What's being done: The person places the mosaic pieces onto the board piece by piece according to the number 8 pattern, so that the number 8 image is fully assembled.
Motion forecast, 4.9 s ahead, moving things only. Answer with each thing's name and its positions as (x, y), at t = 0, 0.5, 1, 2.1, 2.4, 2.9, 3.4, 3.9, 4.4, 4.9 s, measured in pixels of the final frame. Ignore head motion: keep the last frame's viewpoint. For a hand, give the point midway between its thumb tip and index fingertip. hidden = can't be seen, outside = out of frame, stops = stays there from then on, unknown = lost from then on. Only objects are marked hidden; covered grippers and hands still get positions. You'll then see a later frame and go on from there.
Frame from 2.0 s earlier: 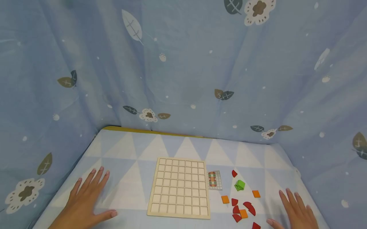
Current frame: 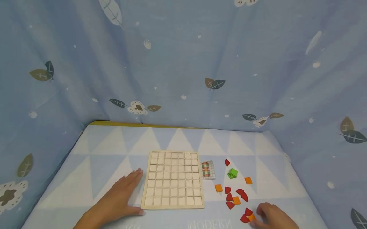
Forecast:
orange square tile: (251, 218) hidden hidden (186, 159) (176, 154) stops

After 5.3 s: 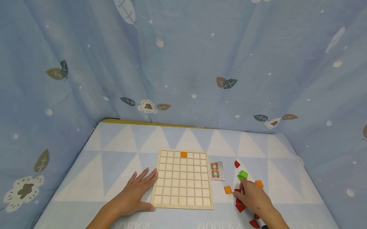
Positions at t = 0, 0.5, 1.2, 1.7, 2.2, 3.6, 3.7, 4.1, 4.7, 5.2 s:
red quarter-circle tile: (237, 191) (236, 188) (193, 154) stops
right hand: (235, 195) (232, 186) (191, 153) (187, 154) (211, 161) (238, 204) (239, 204) (240, 204) (243, 180) (244, 169)

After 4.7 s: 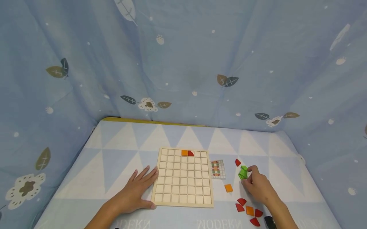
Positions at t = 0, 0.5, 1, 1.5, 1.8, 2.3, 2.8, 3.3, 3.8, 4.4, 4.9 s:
green square tile: (244, 169) (244, 167) (244, 167) (207, 160) (192, 159) stops
red quarter-circle tile: hidden (252, 184) (252, 184) (252, 184) (252, 184) (252, 184) (252, 184) (252, 184) (252, 184) (207, 169) (191, 165)
right hand: (244, 178) (245, 167) (244, 169) (206, 161) (190, 161) (189, 160) (223, 170) (249, 183) (249, 185) (207, 169) (190, 164)

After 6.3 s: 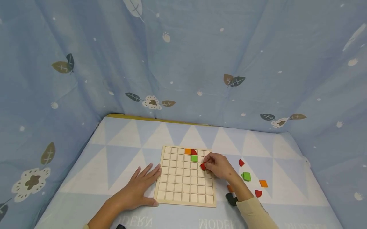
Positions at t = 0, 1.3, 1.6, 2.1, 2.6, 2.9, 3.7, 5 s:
red quarter-circle tile: (203, 166) (193, 165) stops
orange square tile: (230, 188) (230, 188) (230, 188) (230, 188) (230, 188) (230, 188) (221, 182) (187, 164)
right hand: (202, 164) (193, 163) (195, 164) (223, 178) (236, 194) (230, 192) (222, 182) (188, 163)

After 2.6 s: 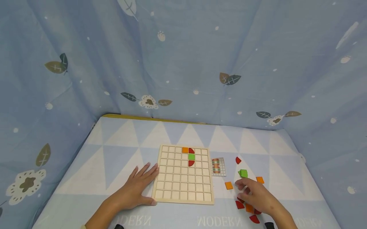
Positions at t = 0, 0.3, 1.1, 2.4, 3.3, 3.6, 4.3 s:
orange square tile: (229, 186) (229, 186) (218, 180) (184, 163) stops
right hand: (233, 191) (228, 189) (219, 180) (186, 162) (239, 197) (241, 201) (243, 201)

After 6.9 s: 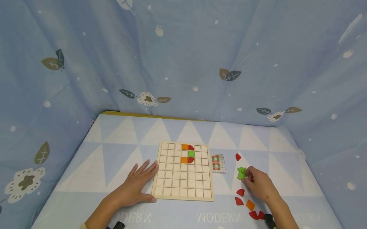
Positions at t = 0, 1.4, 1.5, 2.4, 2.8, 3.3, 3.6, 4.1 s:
red quarter-circle tile: (241, 192) (241, 192) (241, 192) (234, 186) (231, 185) (202, 171) (182, 161) (177, 159)
right hand: (243, 180) (242, 186) (242, 189) (232, 188) (230, 189) (203, 171) (183, 160) (174, 158)

